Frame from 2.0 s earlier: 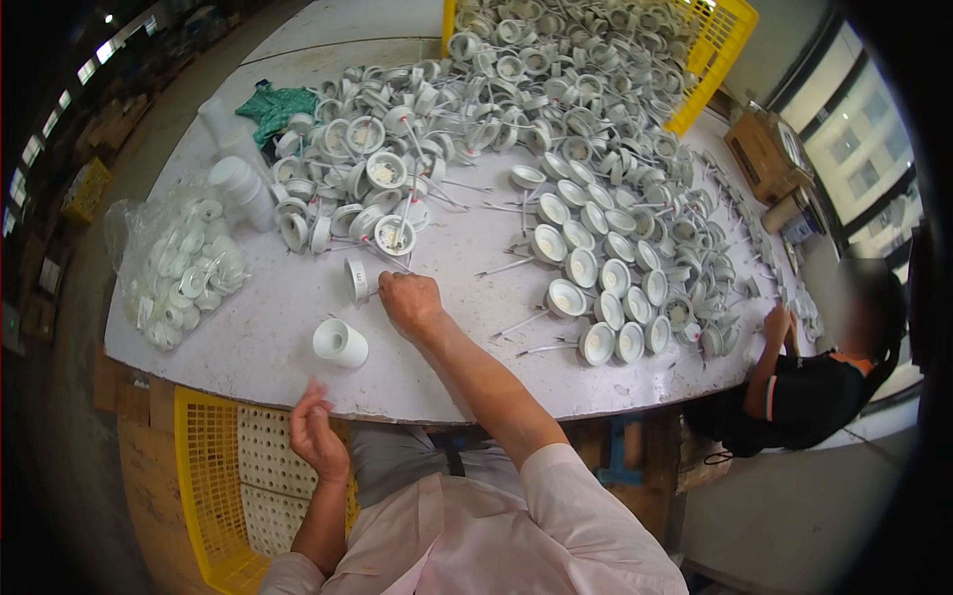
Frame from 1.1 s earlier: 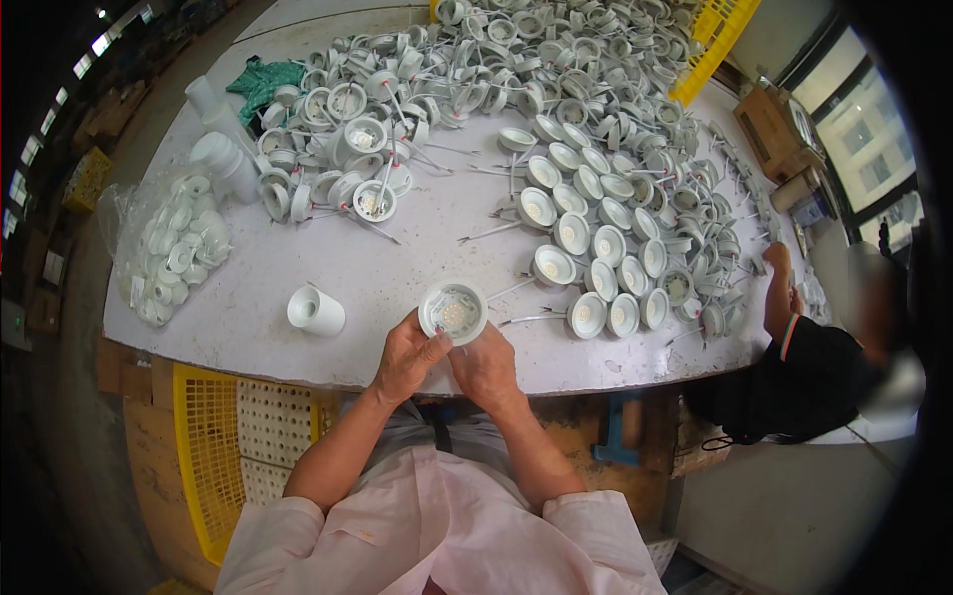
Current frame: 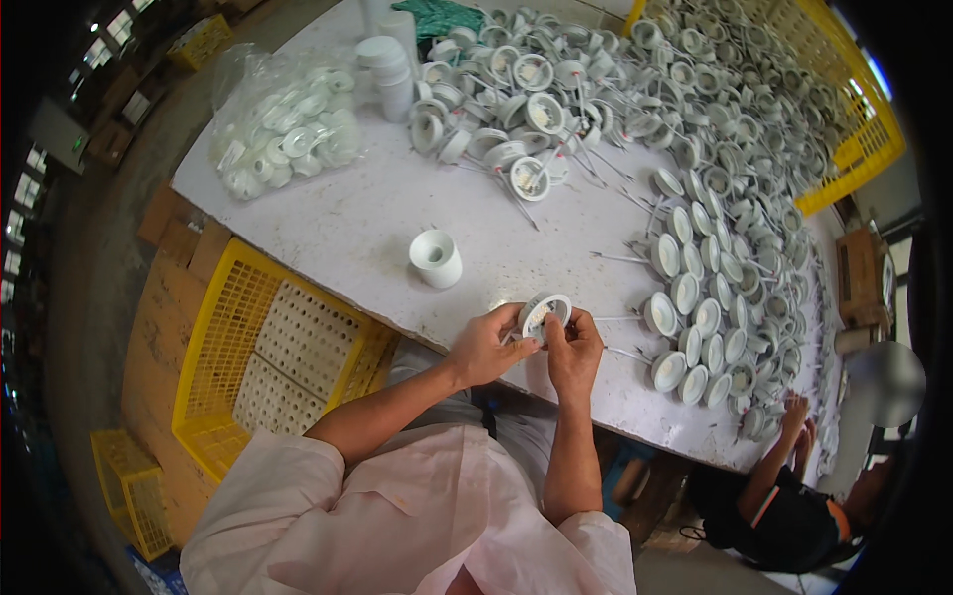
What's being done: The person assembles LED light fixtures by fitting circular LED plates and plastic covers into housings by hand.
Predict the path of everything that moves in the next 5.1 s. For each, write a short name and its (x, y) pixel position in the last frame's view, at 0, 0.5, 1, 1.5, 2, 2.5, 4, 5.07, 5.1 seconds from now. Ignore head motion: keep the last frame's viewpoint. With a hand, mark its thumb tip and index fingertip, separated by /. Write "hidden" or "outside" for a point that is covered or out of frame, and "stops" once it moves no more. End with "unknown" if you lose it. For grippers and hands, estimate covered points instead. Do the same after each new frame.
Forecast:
white wired LED housing: (545, 317) (469, 340) (466, 346) (473, 331) (493, 318) (505, 324) (598, 331) (649, 352) (649, 352)
white plastic reflector cover: (432, 250) (432, 250) (432, 249) (471, 247) (493, 318) (503, 324) (598, 331) (650, 352) (650, 353)
left hand: (533, 343)/(533, 310) (463, 359)/(469, 347) (465, 363)/(469, 352) (467, 344)/(475, 341) (471, 324)/(487, 325) (486, 336)/(489, 322) (582, 333)/(582, 320) (649, 344)/(646, 301) (649, 346)/(647, 304)
right hand: (550, 317)/(554, 314) (457, 269)/(480, 229) (433, 276)/(450, 226) (469, 265)/(482, 233) (486, 352)/(507, 293) (517, 327)/(517, 308) (607, 376)/(625, 361) (635, 391)/(660, 382) (635, 391)/(659, 381)

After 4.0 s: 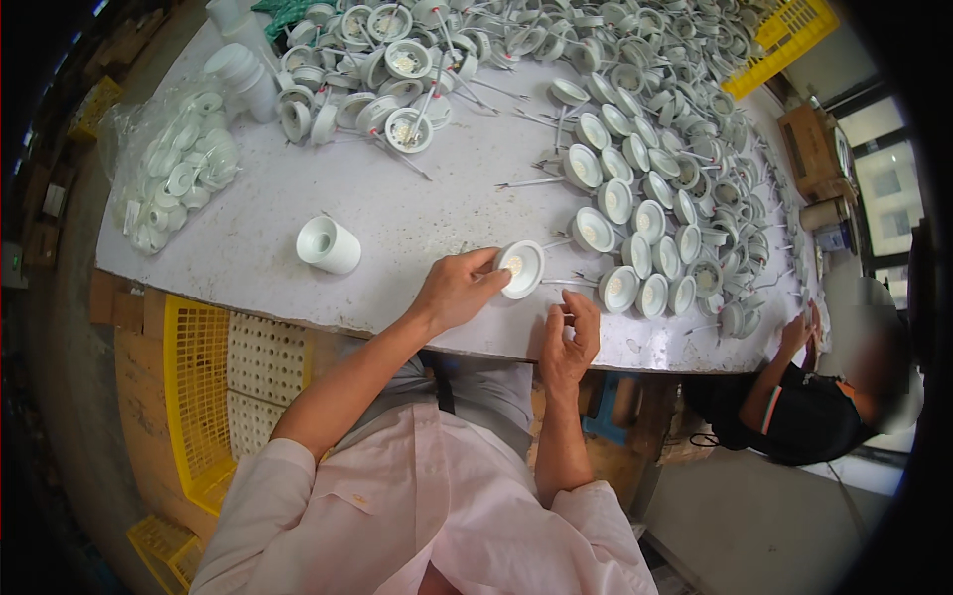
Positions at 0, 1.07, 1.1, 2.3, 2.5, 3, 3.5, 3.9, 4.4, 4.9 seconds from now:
white wired LED housing: (520, 269) (587, 275) stops
white wired LED housing: hidden hidden hidden hidden hidden hidden (456, 64) (409, 167) (442, 216) (427, 236)
white plastic reflector cover: (520, 269) (589, 275) stops
left hand: (506, 275)/(505, 261) (588, 266)/(574, 221) (589, 268)/(576, 223) (436, 325)/(440, 302) (414, 333)/(419, 313) (403, 339)/(411, 322) (407, 328)/(416, 313) (388, 199)/(409, 189) (438, 251)/(440, 230) (417, 266)/(422, 241)
right hand: (551, 312)/(564, 291) (590, 319)/(613, 303) (589, 319)/(612, 303) (462, 216)/(472, 194) (432, 146)/(448, 135) (432, 113)/(444, 118) (448, 92)/(450, 101) (420, 232)/(426, 230) (432, 269)/(429, 283) (443, 241)/(455, 227)

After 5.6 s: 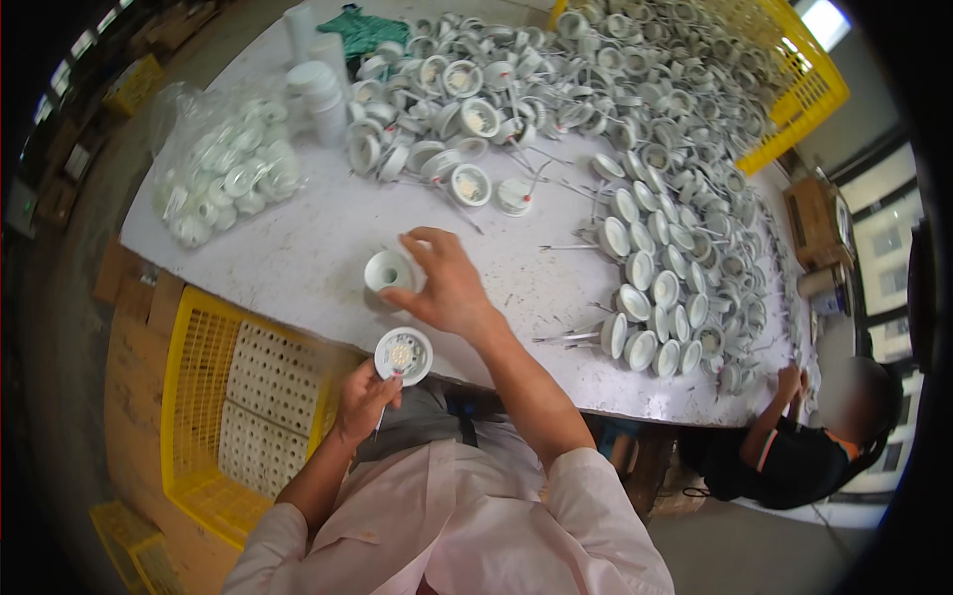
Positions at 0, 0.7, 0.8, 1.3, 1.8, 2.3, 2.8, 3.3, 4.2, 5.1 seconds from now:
white wired LED housing: (404, 356) (411, 357) (422, 354) (414, 333) (448, 332) (465, 340) (483, 337) (541, 309) (609, 271) (612, 272)
white wired LED housing: (514, 196) (514, 196) (514, 196) (514, 196) (514, 196) (514, 196) (514, 196) (514, 196) (514, 196) (541, 203)
white plastic reflector cover: (389, 272) (386, 269) (399, 267) (443, 282) (452, 333) (465, 340) (483, 337) (541, 309) (609, 271) (613, 272)
left hand: (398, 379)/(401, 370) (409, 382)/(411, 372) (419, 376)/(421, 367) (413, 355)/(419, 342) (441, 350)/(448, 339) (451, 350)/(453, 337) (465, 348)/(466, 333) (517, 316)/(512, 297) (591, 267)/(581, 258) (543, 188)/(532, 195)
right hand: (388, 296)/(406, 242) (390, 292)/(395, 242) (402, 287)/(404, 242) (446, 304)/(455, 263) (451, 363)/(455, 307) (477, 338)/(478, 319) (491, 333)/(493, 324) (555, 347)/(568, 329) (537, 381)/(541, 372) (538, 380)/(544, 369)

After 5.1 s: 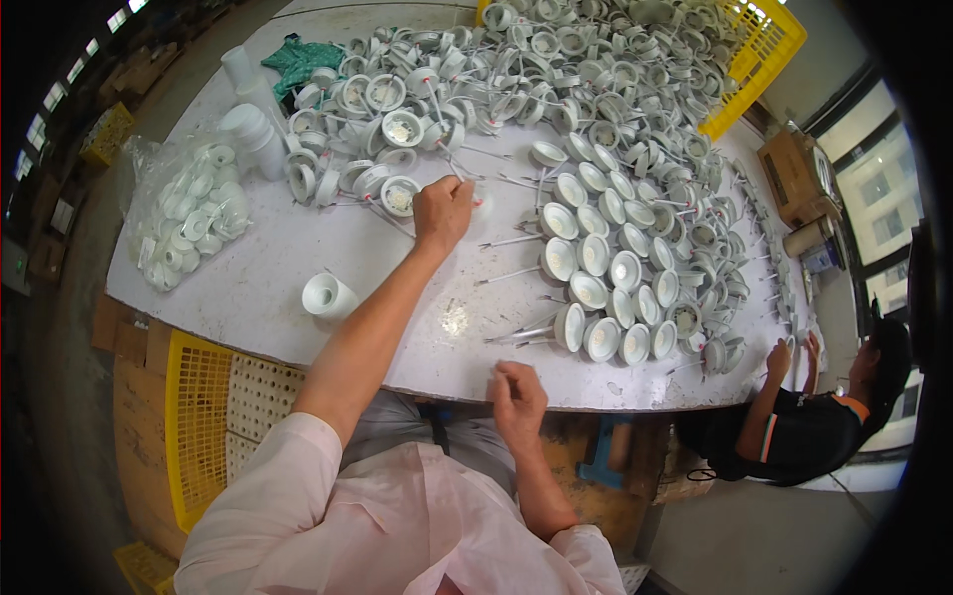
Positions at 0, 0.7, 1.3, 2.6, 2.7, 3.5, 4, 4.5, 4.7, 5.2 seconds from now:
white wired LED housing: (474, 201) (515, 328) (480, 351) (362, 381) (364, 377) (348, 373) (411, 339) (476, 344) (479, 349) (453, 340)
white plastic reflector cover: (322, 293) (322, 293) (322, 293) (325, 294) (325, 292) (332, 279) (436, 340) (479, 344) (480, 349) (452, 340)
left hand: (471, 185)/(464, 194) (460, 321)/(472, 335) (462, 384)/(462, 354) (360, 404)/(363, 390) (362, 401)/(365, 388) (347, 395)/(355, 381) (404, 359)/(412, 353) (460, 358)/(463, 347) (465, 360)/(468, 348) (439, 349)/(440, 338)
right hand: (496, 380)/(500, 368) (492, 355)/(541, 307) (476, 385)/(521, 320) (334, 315)/(347, 262) (331, 314)/(343, 261) (338, 290)/(353, 252) (437, 359)/(451, 310) (467, 376)/(485, 313) (495, 353)/(503, 316) (468, 336)/(467, 318)

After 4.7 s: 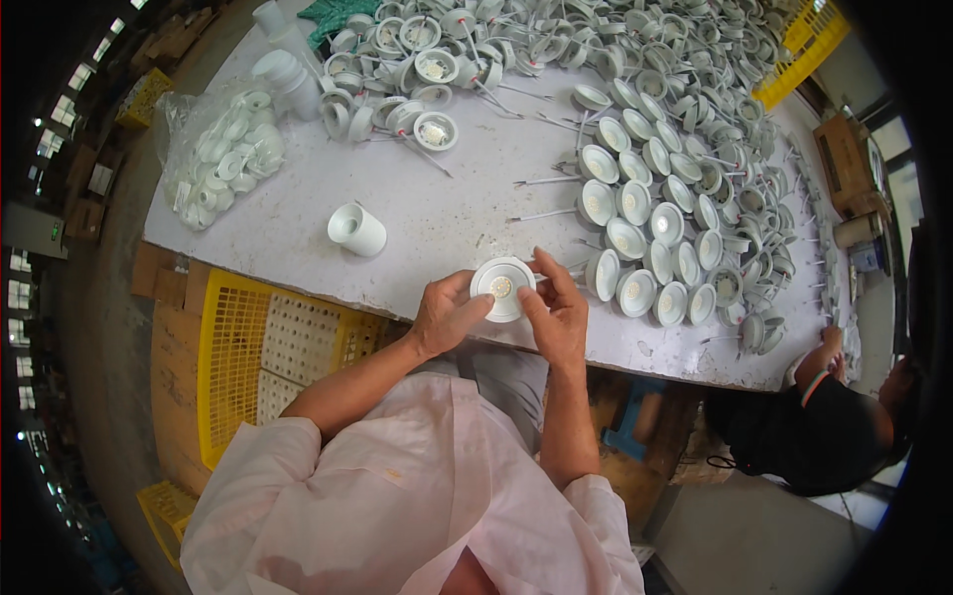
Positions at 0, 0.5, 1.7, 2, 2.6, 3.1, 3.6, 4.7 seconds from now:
white wired LED housing: (502, 289) (476, 278) (573, 238) (580, 242) (577, 243) (577, 243) (577, 234) (581, 235)
white plastic reflector cover: (502, 289) (476, 277) (573, 237) (580, 242) (577, 243) (577, 243) (577, 234) (582, 235)
left hand: (487, 300)/(493, 288) (463, 287)/(466, 277) (556, 244)/(550, 236) (565, 246)/(557, 242) (539, 296)/(548, 284) (545, 301)/(559, 293) (557, 247)/(553, 225) (385, 266)/(348, 227)
right hand: (518, 295)/(531, 258) (493, 275)/(494, 257) (581, 321)/(597, 305) (582, 303)/(595, 280) (585, 309)/(587, 280) (593, 310)/(591, 280) (598, 312)/(603, 283) (430, 251)/(438, 205)

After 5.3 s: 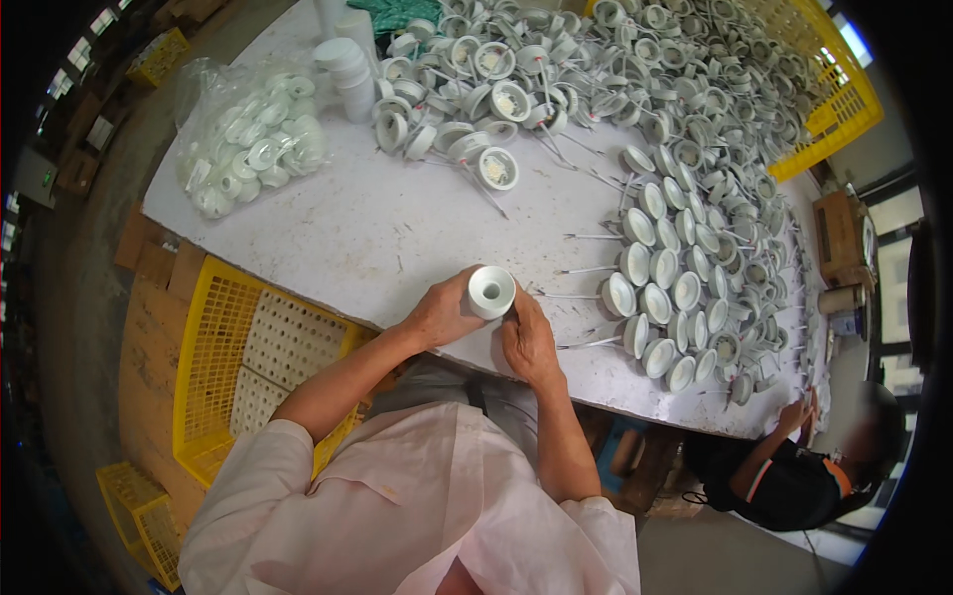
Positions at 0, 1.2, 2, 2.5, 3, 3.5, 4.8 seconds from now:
white wired LED housing: (468, 147) (468, 147) (468, 147) (468, 147) (481, 140) (458, 153) (479, 195)
white plastic reflector cover: (491, 289) (535, 289) (597, 355) (597, 364) (597, 378) (597, 383) (619, 355)
stack of white plastic reflector covers: (490, 296) (509, 302) stops
left hand: (487, 318)/(483, 267) (505, 327)/(498, 264) (471, 172)/(452, 180) (465, 133)/(465, 170) (468, 139)/(473, 163) (458, 161)/(457, 162) (457, 209)/(472, 205)
right hand: (513, 320)/(510, 277) (522, 305)/(546, 271) (601, 349)/(600, 340) (598, 358)/(596, 344) (602, 370)/(601, 358) (599, 373)/(600, 361) (615, 356)/(608, 348)

